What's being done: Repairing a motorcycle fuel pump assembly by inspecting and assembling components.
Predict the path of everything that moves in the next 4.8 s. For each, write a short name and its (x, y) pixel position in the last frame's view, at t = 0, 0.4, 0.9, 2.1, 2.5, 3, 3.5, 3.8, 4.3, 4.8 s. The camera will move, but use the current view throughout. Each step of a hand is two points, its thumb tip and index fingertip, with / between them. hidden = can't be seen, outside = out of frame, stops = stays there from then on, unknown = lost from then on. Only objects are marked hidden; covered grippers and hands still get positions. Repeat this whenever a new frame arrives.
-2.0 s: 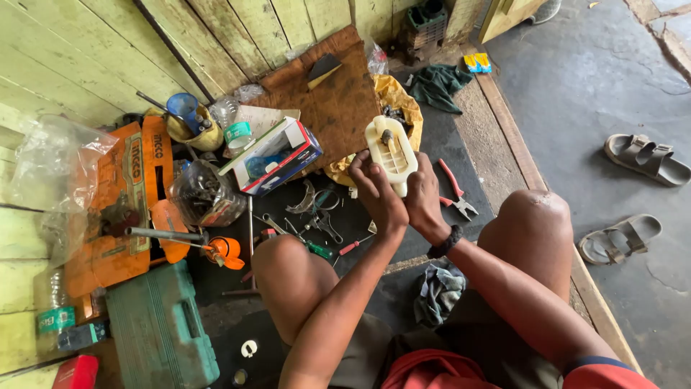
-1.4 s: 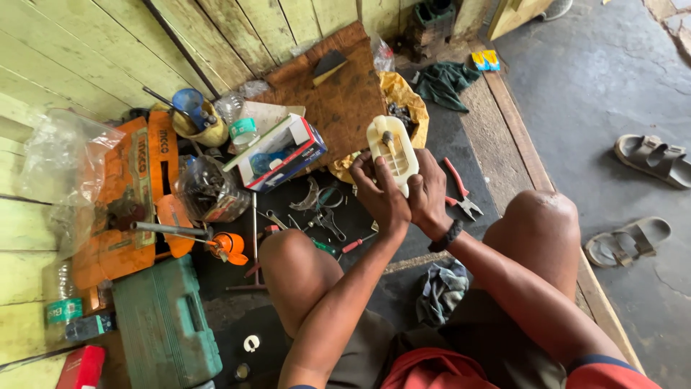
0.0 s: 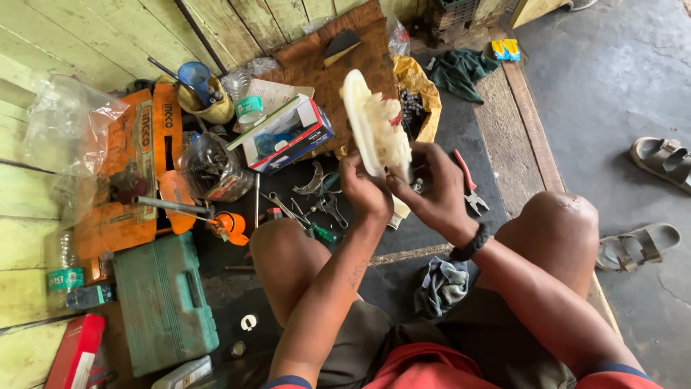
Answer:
cream plastic fuel pump assembly with metal motor: (377, 130) (382, 143) (382, 161) (392, 157) (390, 156) (406, 152) (399, 147) (405, 141) (393, 165) (409, 210)
left hand: (351, 155)/(370, 143) (369, 140)/(370, 120) (372, 177)/(375, 125) (351, 147)/(384, 131) (352, 147)/(383, 135) (363, 138)/(402, 135) (372, 139)/(377, 129) (371, 151)/(375, 133) (375, 161)/(359, 139) (407, 227)/(389, 199)
right hand: (391, 180)/(408, 146) (405, 174)/(417, 153) (435, 184)/(431, 168) (416, 197)/(440, 164) (403, 186)/(429, 157) (423, 168)/(456, 149) (435, 169)/(461, 156) (449, 160)/(460, 141) (441, 182)/(453, 160) (438, 208)/(441, 190)

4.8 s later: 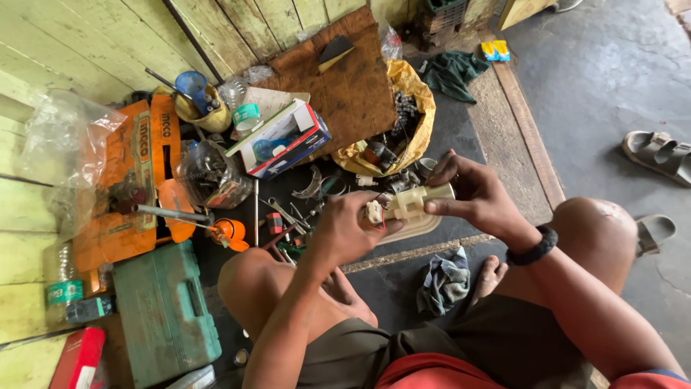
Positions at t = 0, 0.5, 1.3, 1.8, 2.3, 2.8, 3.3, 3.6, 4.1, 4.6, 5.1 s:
cream plastic fuel pump assembly with metal motor: (404, 210) (413, 211) (414, 204) (414, 198) (420, 192) (429, 193) (430, 205) (432, 211) (437, 219) (435, 223) (434, 217)
left hand: (402, 226)/(384, 199) (409, 228)/(393, 197) (412, 219)/(387, 190) (401, 211)/(383, 179) (414, 212)/(394, 165) (424, 213)/(405, 176) (437, 225)/(406, 196) (441, 232)/(415, 199) (442, 236)/(422, 191) (445, 245)/(423, 201) (439, 239)/(420, 203)
right hand: (432, 207)/(435, 188) (471, 143)/(446, 183) (496, 123)/(417, 172) (493, 111)/(421, 163) (505, 100)/(434, 154) (517, 103)/(445, 153) (480, 134)/(436, 163) (458, 171)/(435, 169) (451, 166)/(419, 191) (481, 199)/(424, 207) (471, 230)/(430, 167)

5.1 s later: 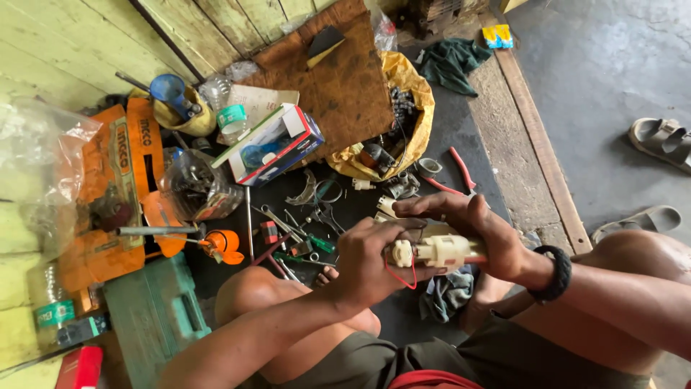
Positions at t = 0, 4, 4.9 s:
cream plastic fuel pump assembly with metal motor: (434, 251) (363, 166) (364, 158)
left hand: (440, 269)/(418, 230) (364, 181)/(350, 172) (362, 180)/(339, 175)

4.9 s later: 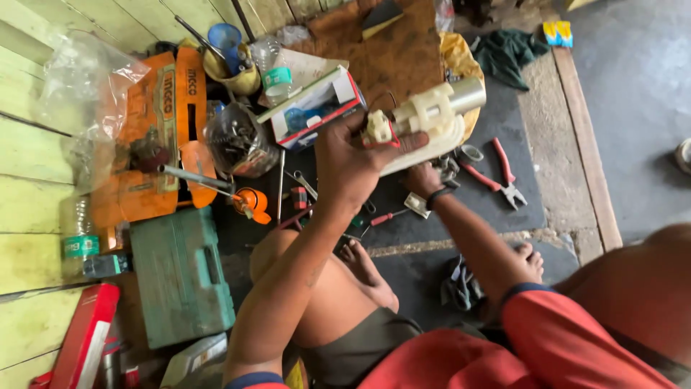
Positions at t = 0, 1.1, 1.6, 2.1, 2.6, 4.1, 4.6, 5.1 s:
cream plastic fuel pump assembly with metal motor: (423, 120) (419, 136) (425, 133) (425, 150) (406, 148) (447, 178) stops
cream plastic pump end cap with nozzle: hidden hidden hidden hidden (512, 70) (520, 158) (509, 171) (515, 168)
left hand: (417, 142)/(393, 134) (420, 153)/(397, 145) (423, 152)/(395, 145) (415, 173)/(397, 146) (401, 163)/(391, 149) (434, 182)/(426, 180) (437, 188)/(426, 187) (433, 183)/(427, 180)
right hand: (397, 184)/(402, 169) (420, 209)/(434, 190) (398, 190)/(407, 168) (396, 176)/(395, 165) (509, 87)/(504, 47) (539, 170)/(529, 149) (562, 156)/(527, 181) (512, 190)/(513, 143)

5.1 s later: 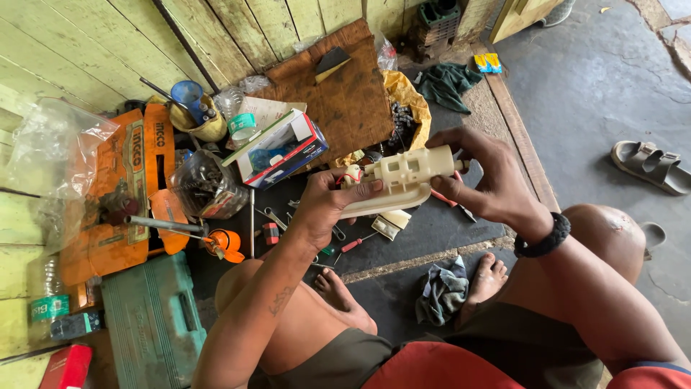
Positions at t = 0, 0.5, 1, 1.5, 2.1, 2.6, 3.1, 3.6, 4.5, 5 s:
cream plastic fuel pump assembly with metal motor: (389, 180) (388, 181) (387, 181) (387, 180) (381, 178) (384, 181) (399, 199) (402, 216) (393, 169) (373, 185)
cream plastic pump end cap with nozzle: (437, 162) (434, 163) (432, 161) (432, 162) (453, 146) (439, 163) (463, 182) (467, 187) (470, 168) (452, 189)
left hand: (376, 186)/(374, 185) (375, 187)/(373, 185) (376, 187)/(374, 184) (375, 186)/(373, 184) (368, 183)/(366, 181) (378, 196)/(370, 183) (382, 226)/(383, 205) (387, 257)/(388, 232) (384, 213)/(332, 129) (395, 215)/(394, 185)
right hand: (435, 180)/(434, 142) (454, 169)/(434, 143) (441, 172)/(432, 142) (438, 171)/(430, 142) (459, 165)/(464, 148) (446, 185)/(453, 171) (455, 203)/(460, 173) (476, 222)/(465, 178) (446, 195)/(458, 155) (423, 219)/(443, 169)

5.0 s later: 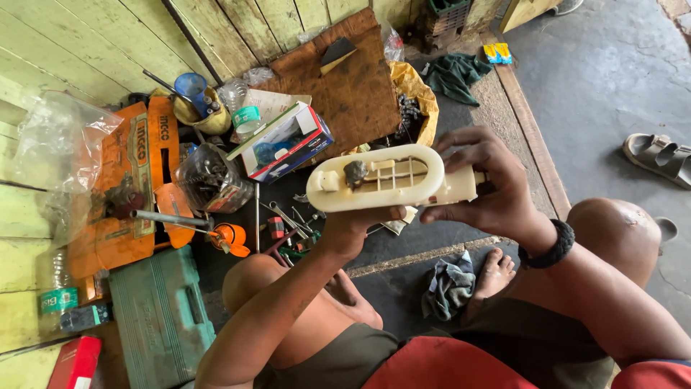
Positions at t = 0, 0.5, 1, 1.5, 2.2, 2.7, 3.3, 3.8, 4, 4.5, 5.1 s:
cream plastic fuel pump assembly with metal motor: (376, 179) (356, 171) (360, 171) (367, 172) (374, 162) (372, 165) (372, 164) (370, 169) (377, 176) (386, 189) (374, 168)
cream plastic pump end cap with nozzle: (458, 185) (462, 179) (457, 180) (452, 187) (442, 166) (437, 168) (442, 167) (440, 174) (458, 183) (465, 208) (440, 174)
left hand: (399, 211)/(398, 180) (374, 198)/(366, 162) (375, 198)/(368, 162) (373, 184)/(375, 163) (351, 153)/(394, 158) (348, 151)/(390, 163) (370, 168)/(384, 165) (380, 179)/(380, 163) (389, 199)/(390, 178) (393, 220)/(391, 180) (370, 171)/(387, 169)
right hand: (428, 215)/(449, 164) (443, 205)/(471, 165) (441, 206)/(457, 212) (442, 209)/(455, 222) (444, 182)/(450, 157) (438, 182)/(449, 160) (438, 190)/(445, 161) (435, 197)/(446, 172) (442, 208)/(464, 169) (455, 245)/(517, 171) (443, 204)/(467, 154)

